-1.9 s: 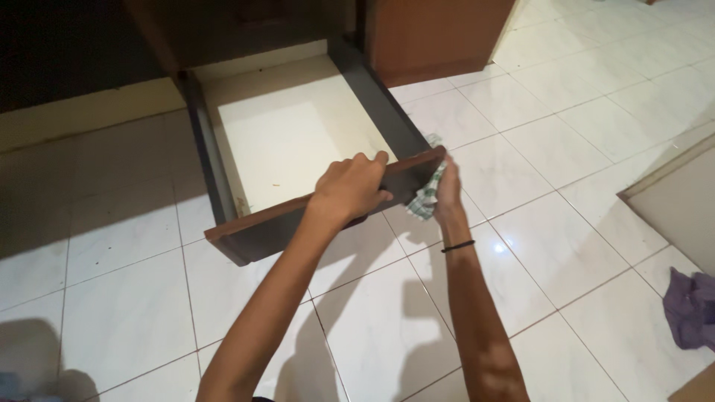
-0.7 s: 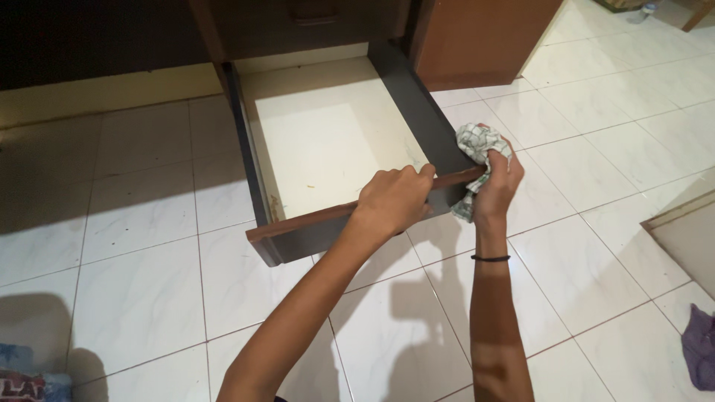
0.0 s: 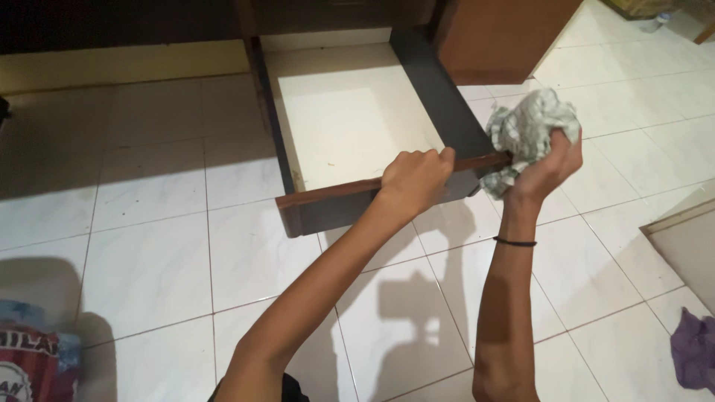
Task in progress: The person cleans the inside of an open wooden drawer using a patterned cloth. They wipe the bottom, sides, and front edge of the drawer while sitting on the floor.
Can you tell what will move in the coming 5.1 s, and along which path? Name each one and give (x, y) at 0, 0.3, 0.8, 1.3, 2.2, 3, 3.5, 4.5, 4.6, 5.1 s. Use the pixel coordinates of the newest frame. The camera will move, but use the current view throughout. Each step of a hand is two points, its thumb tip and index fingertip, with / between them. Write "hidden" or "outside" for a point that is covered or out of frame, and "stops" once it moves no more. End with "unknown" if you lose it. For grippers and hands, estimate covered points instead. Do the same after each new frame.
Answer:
green and white checked cloth: (530, 132) (486, 140) (473, 149) (476, 156) (452, 85) (442, 88) (415, 129) (449, 60) (453, 39) (430, 46)
left hand: (442, 186)/(437, 166) (435, 175)/(437, 164) (439, 172)/(440, 166) (443, 185)/(445, 178) (432, 209)/(427, 188) (458, 191)/(451, 170) (482, 180)/(468, 160) (485, 179)/(471, 159) (481, 179)/(469, 159) (479, 189)/(458, 169)
right hand: (556, 135)/(545, 119) (508, 128)/(494, 136) (479, 144)/(486, 140) (472, 144)/(473, 129) (464, 72)/(455, 67) (445, 82)/(434, 76) (418, 109)/(413, 116) (454, 67)/(459, 56) (457, 53)/(464, 34) (443, 60)/(431, 44)

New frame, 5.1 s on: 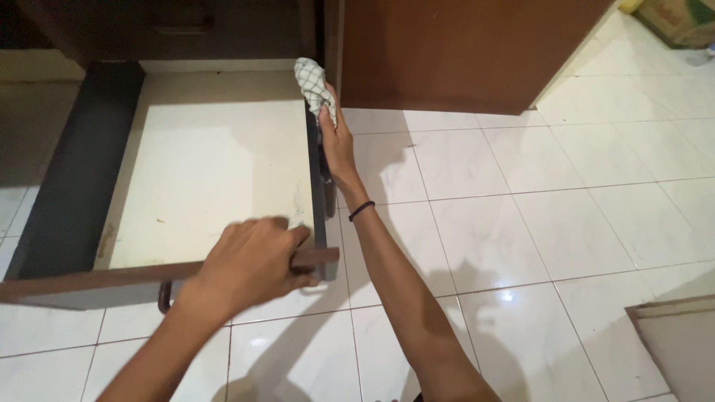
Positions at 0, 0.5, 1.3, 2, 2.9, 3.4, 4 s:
green and white checked cloth: (314, 87) (323, 102) (373, 210) (316, 84) (313, 140) (313, 125) (313, 132)
left hand: (307, 282)/(293, 251) (315, 272)/(296, 255) (320, 282)/(302, 255) (320, 281)/(311, 258) (324, 283)/(317, 249) (318, 278)/(319, 246) (317, 276)/(324, 264)
right hand: (325, 106)/(325, 83) (325, 127)/(314, 131) (354, 175)/(372, 183) (320, 101)/(307, 92) (305, 149)/(313, 129) (306, 153)/(317, 106) (312, 161)/(312, 115)

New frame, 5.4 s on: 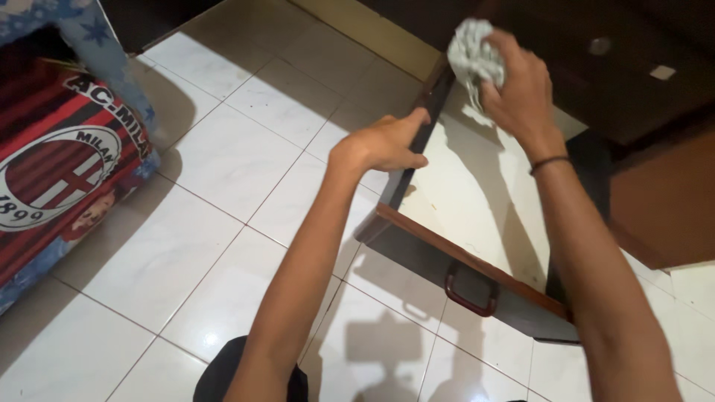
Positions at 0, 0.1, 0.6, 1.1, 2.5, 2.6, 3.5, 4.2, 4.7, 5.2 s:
green and white checked cloth: (475, 61) (450, 59) (461, 96) (490, 143) (445, 203) (457, 198) (506, 174) (515, 178) (540, 159) (550, 160)
left hand: (423, 164)/(423, 122) (423, 163)/(424, 126) (421, 163)/(422, 125) (410, 170)/(411, 142) (410, 155)/(420, 106) (412, 154)/(422, 105) (438, 150)/(434, 118) (462, 89)/(442, 87) stops
right hand: (492, 81)/(487, 40) (471, 78)/(456, 35) (471, 92)/(467, 84) (496, 138)/(502, 121) (420, 234)/(397, 207) (442, 236)/(415, 208) (484, 175)/(476, 150) (508, 189)/(502, 167) (524, 148)/(530, 133) (531, 133)/(553, 128)

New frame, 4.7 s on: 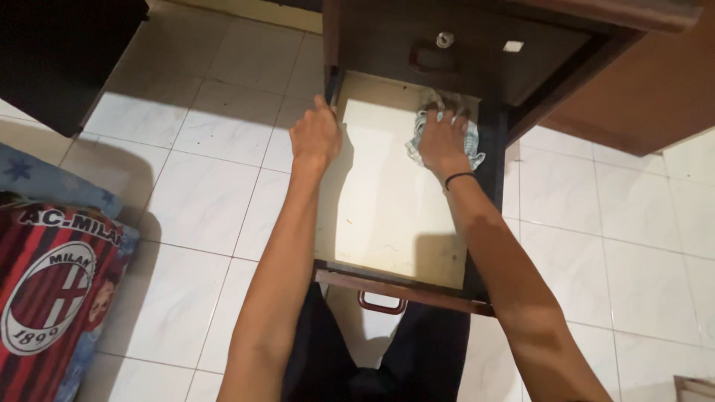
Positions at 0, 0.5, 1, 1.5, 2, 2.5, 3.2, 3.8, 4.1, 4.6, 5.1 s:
green and white checked cloth: (445, 134) (453, 134) (381, 135) (427, 139) (386, 113) (371, 164) (377, 125) (377, 116) (377, 114) (429, 128) (435, 140)
right hand: (426, 130)/(432, 108) (426, 114)/(451, 98) (367, 149)/(361, 128) (388, 131)/(413, 108) (365, 108)/(363, 106) (365, 177)/(347, 166) (350, 143)/(350, 118) (349, 125)/(350, 105) (351, 125)/(351, 102) (402, 125)/(403, 110) (405, 140)/(417, 118)

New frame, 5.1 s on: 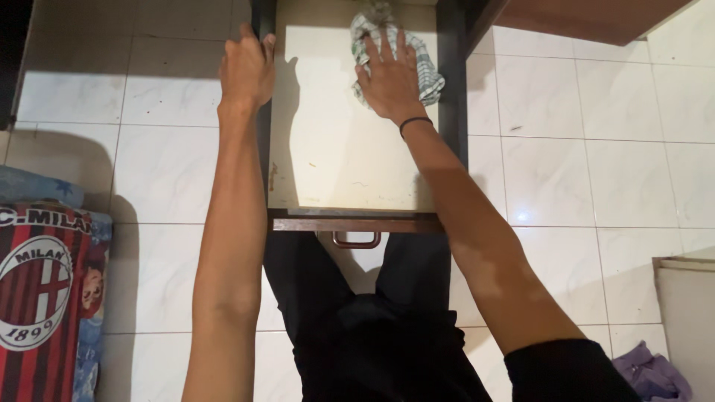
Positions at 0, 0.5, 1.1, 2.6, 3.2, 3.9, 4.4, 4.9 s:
green and white checked cloth: (393, 61) (405, 55) (410, 61) (340, 43) (321, 43) (330, 92) (379, 58) (385, 56)
left hand: (270, 36)/(257, 38) (274, 49)/(260, 51) (267, 45)/(256, 42) (265, 55)/(255, 42) (272, 49)/(248, 28) (242, 38)/(230, 10) (254, 48)/(236, 24) (276, 51)/(256, 14)
right hand: (359, 68)/(369, 39) (366, 49)/(384, 34) (372, 67)/(392, 38) (301, 51)/(310, 26) (298, 61)/(289, 43) (310, 105)/(304, 89) (351, 62)/(350, 41) (350, 57)/(355, 32)

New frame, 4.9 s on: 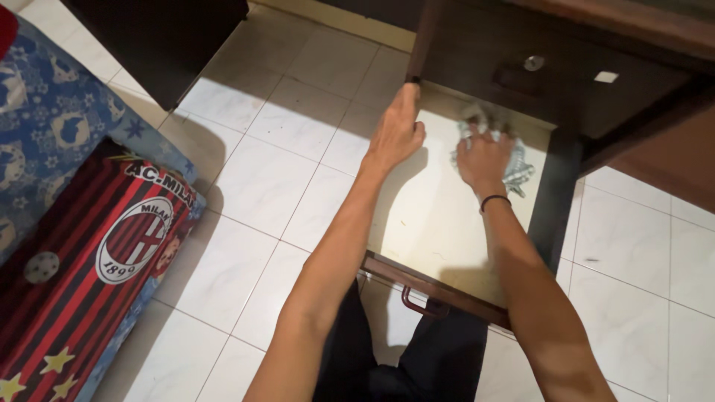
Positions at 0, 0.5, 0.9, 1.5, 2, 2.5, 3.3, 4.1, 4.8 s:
green and white checked cloth: (494, 151) (455, 142) (497, 155) (515, 160) (459, 145) (452, 147) (439, 152) (441, 148) (455, 134)
left hand: (416, 122)/(416, 93) (410, 118)/(415, 94) (413, 118)/(414, 90) (407, 117)/(415, 93) (411, 122)/(417, 106) (408, 122)/(419, 106) (409, 119)/(418, 104) (410, 123)/(421, 93) (400, 129)/(398, 92)
right hand: (463, 143)/(474, 125) (431, 148)/(432, 129) (465, 141)/(476, 124) (488, 143)/(509, 134) (433, 148)/(436, 131) (421, 159)/(428, 139) (414, 166)/(417, 149) (415, 166)/(414, 139) (429, 135)/(430, 115)

